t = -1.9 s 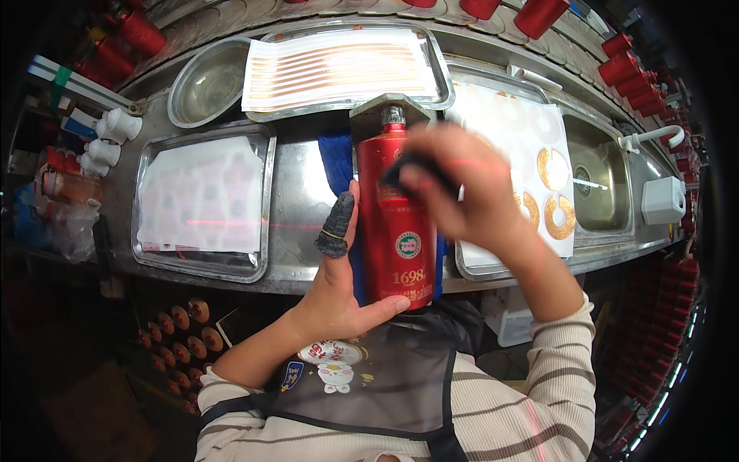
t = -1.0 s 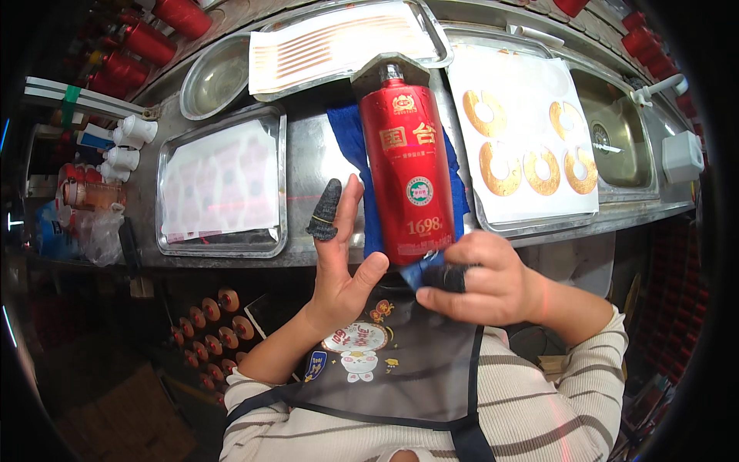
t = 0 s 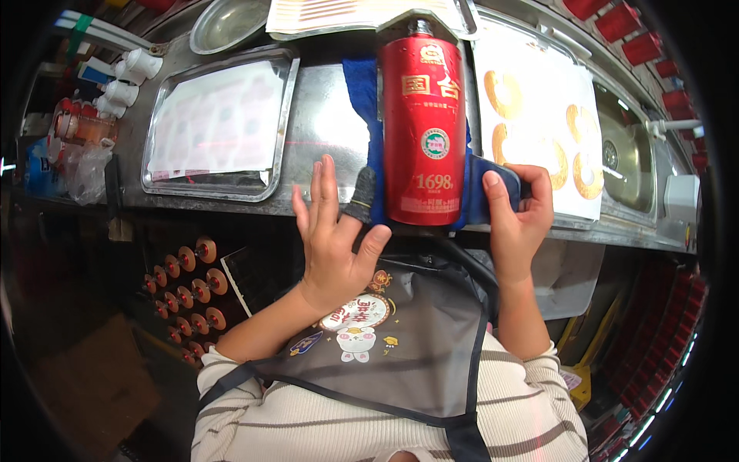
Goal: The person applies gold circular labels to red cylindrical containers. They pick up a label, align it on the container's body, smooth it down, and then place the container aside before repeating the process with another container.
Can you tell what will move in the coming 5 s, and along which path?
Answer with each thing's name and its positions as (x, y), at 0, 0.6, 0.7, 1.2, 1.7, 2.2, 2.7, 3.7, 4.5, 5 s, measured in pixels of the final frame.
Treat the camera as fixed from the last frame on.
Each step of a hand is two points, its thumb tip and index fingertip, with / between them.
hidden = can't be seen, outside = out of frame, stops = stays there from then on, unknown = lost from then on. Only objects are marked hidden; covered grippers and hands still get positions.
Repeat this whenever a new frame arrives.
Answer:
dark blue squeegee: (492, 191) (474, 101) (492, 100) (502, 124) (413, 147) (466, 231) (498, 206) (504, 122) (502, 199) (496, 244)
thin gold label strip: hidden hidden hidden hidden hidden hidden hidden hidden (464, 209) (430, 192)
left hand: (393, 235)/(382, 195) (417, 134)/(413, 105) (396, 123)/(392, 100) (453, 137)/(442, 114) (385, 246)/(369, 244) (418, 200)/(399, 149) (412, 219)/(406, 177) (269, 26)/(252, 21) (402, 192)/(384, 137) (388, 189)/(370, 148)
right hand: (486, 172)/(501, 168) (475, 81)/(489, 78) (488, 82)/(498, 82) (500, 108)/(514, 101) (427, 182)/(413, 172) (463, 230)/(475, 215) (488, 192)/(501, 190) (513, 108)/(515, 98) (514, 210)/(519, 218) (471, 188)/(473, 196)

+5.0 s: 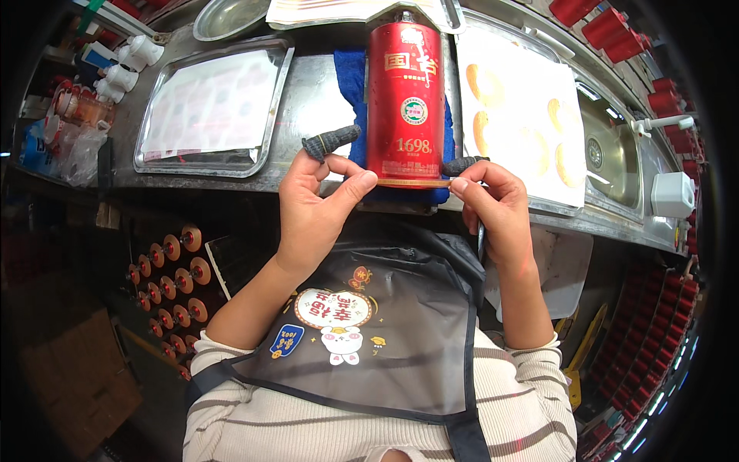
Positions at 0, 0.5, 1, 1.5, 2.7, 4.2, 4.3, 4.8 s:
dark blue squeegee: (480, 238) (472, 237) (465, 233) (461, 233) (450, 241) stops
left hand: (370, 176)/(354, 136) (368, 176)/(352, 136) (368, 173)/(352, 134) (369, 172)/(354, 137) (385, 180)/(365, 122) (386, 176)/(384, 172) (387, 175)/(386, 170) (410, 188)/(383, 169)
right hand: (454, 180)/(457, 189) (446, 182)/(451, 192) (442, 179)/(446, 188) (438, 177)/(444, 188) (428, 178)/(442, 180) (442, 175)/(449, 173) stops

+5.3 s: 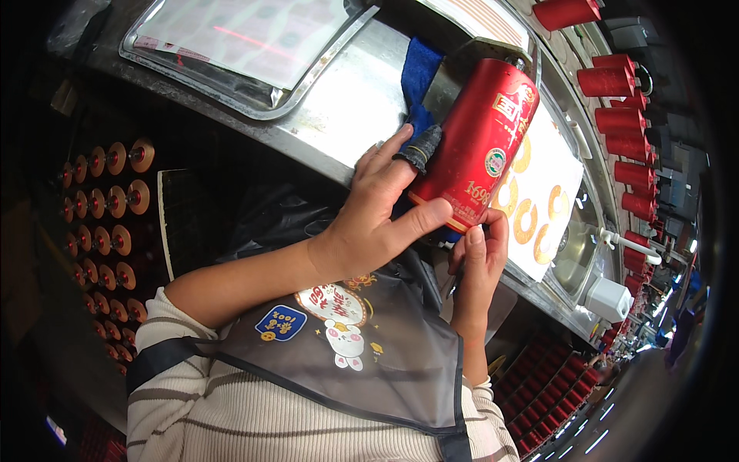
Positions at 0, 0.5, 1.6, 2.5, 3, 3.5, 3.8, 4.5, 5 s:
red bottle with gold lettering: (480, 144) (481, 144) (466, 135) (481, 139) stops
thin gold label strip: (453, 223) (450, 223) (423, 212) (446, 216) (451, 216) (449, 213) (454, 217) (447, 213) (435, 213)
left hand: (444, 215)/(416, 190) (434, 202)/(425, 171) (397, 239)/(388, 194) (428, 193)/(428, 151) (418, 181)/(420, 142) (414, 174)/(416, 140) (436, 194)/(423, 148) (412, 185)/(414, 138) (394, 241)/(375, 227)
right hand: (465, 224)/(475, 223) (464, 225)/(476, 225) (449, 224)/(460, 222) (466, 221)/(475, 220) (474, 221)/(479, 221) (478, 221)/(481, 219) (477, 221)/(480, 220) (479, 219)/(476, 216) (462, 222)/(471, 222)

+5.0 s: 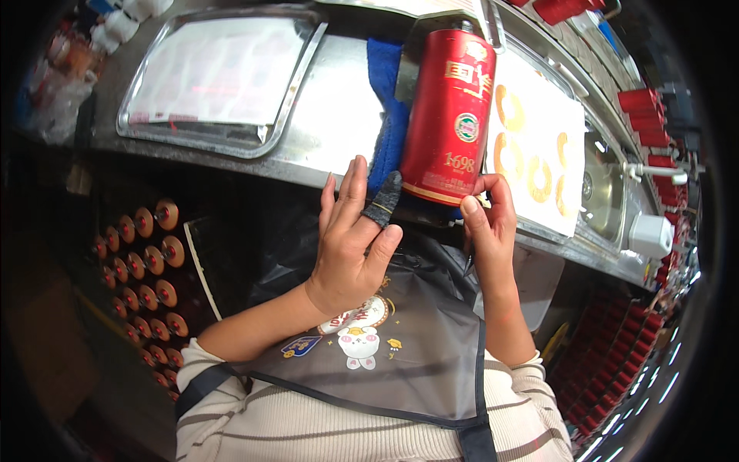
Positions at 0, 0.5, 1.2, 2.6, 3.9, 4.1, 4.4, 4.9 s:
dark blue squeegee: (470, 256) hidden hidden (489, 263) (483, 258) (480, 256) (478, 267) (478, 261)
thin gold label strip: (434, 195) (432, 198) (435, 198) (434, 198) (456, 200) (445, 199) (426, 197) (438, 199)
left hand: (399, 232)/(382, 224) (408, 237)/(381, 219) (373, 217)/(390, 192) (380, 214)/(400, 187) (414, 209)/(434, 194) (431, 202)/(427, 193) (396, 206)/(403, 158) (396, 209)/(419, 192)
right hand: (462, 197)/(473, 195) (451, 201)/(462, 196) (467, 215)/(472, 215) (469, 206)/(470, 210) (464, 203)/(464, 208) stops

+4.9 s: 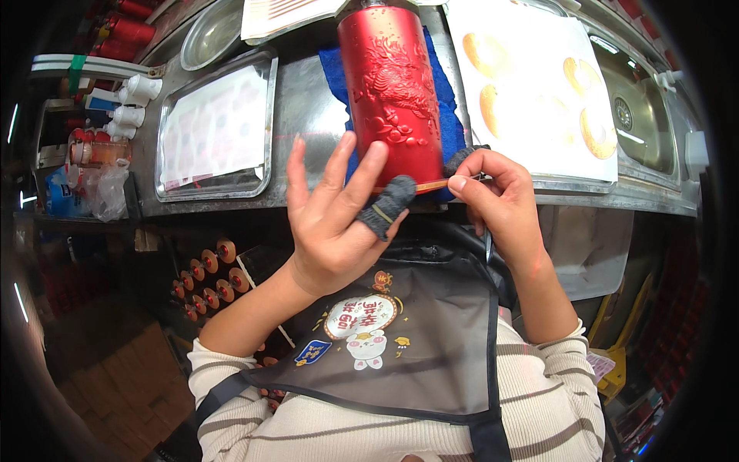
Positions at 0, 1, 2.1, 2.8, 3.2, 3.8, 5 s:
dark blue squeegee: (487, 244) (486, 259) (458, 264) (461, 249) (463, 255) (457, 252) (454, 261)
thin gold label strip: (425, 187) (413, 191) (412, 191) (393, 196) (406, 198) (373, 183) (385, 192)
left hand: (387, 208)/(395, 188) (372, 214)/(363, 195) (405, 203)/(390, 151) (411, 204)/(370, 136) (401, 189)/(376, 153) (364, 181)/(366, 157) (405, 195)/(376, 143)
right hand: (452, 182)/(457, 185) (456, 184)/(464, 190) (440, 197)/(449, 183) (427, 178)/(441, 156) (418, 189)/(439, 158) (412, 187)/(440, 155) (443, 202)/(435, 186)

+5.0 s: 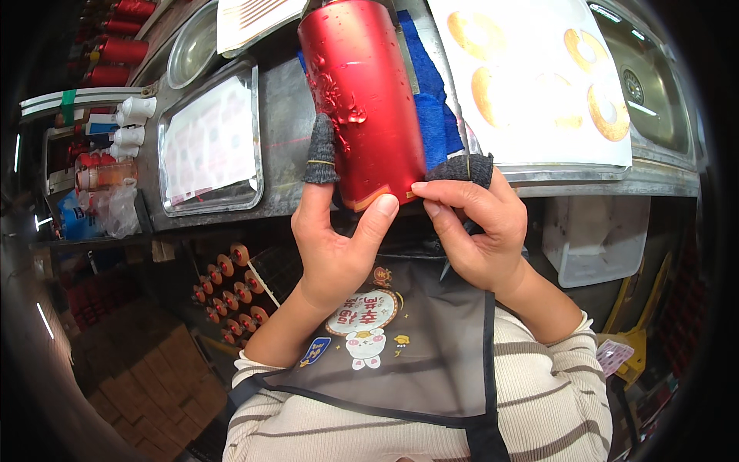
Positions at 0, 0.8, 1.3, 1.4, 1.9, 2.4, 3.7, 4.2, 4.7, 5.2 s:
dark blue squeegee: (447, 264) (452, 249) (451, 249) (453, 250) (457, 260) (444, 260) (453, 255) stops
right hand: (434, 202)/(422, 188) (434, 199)/(427, 186) (438, 197)/(427, 187) (436, 199)/(425, 190) (434, 205)/(427, 190) (422, 194)/(423, 187) (417, 183)/(431, 162) (413, 186)/(431, 162) (413, 191)/(431, 163) (405, 193)/(432, 162)

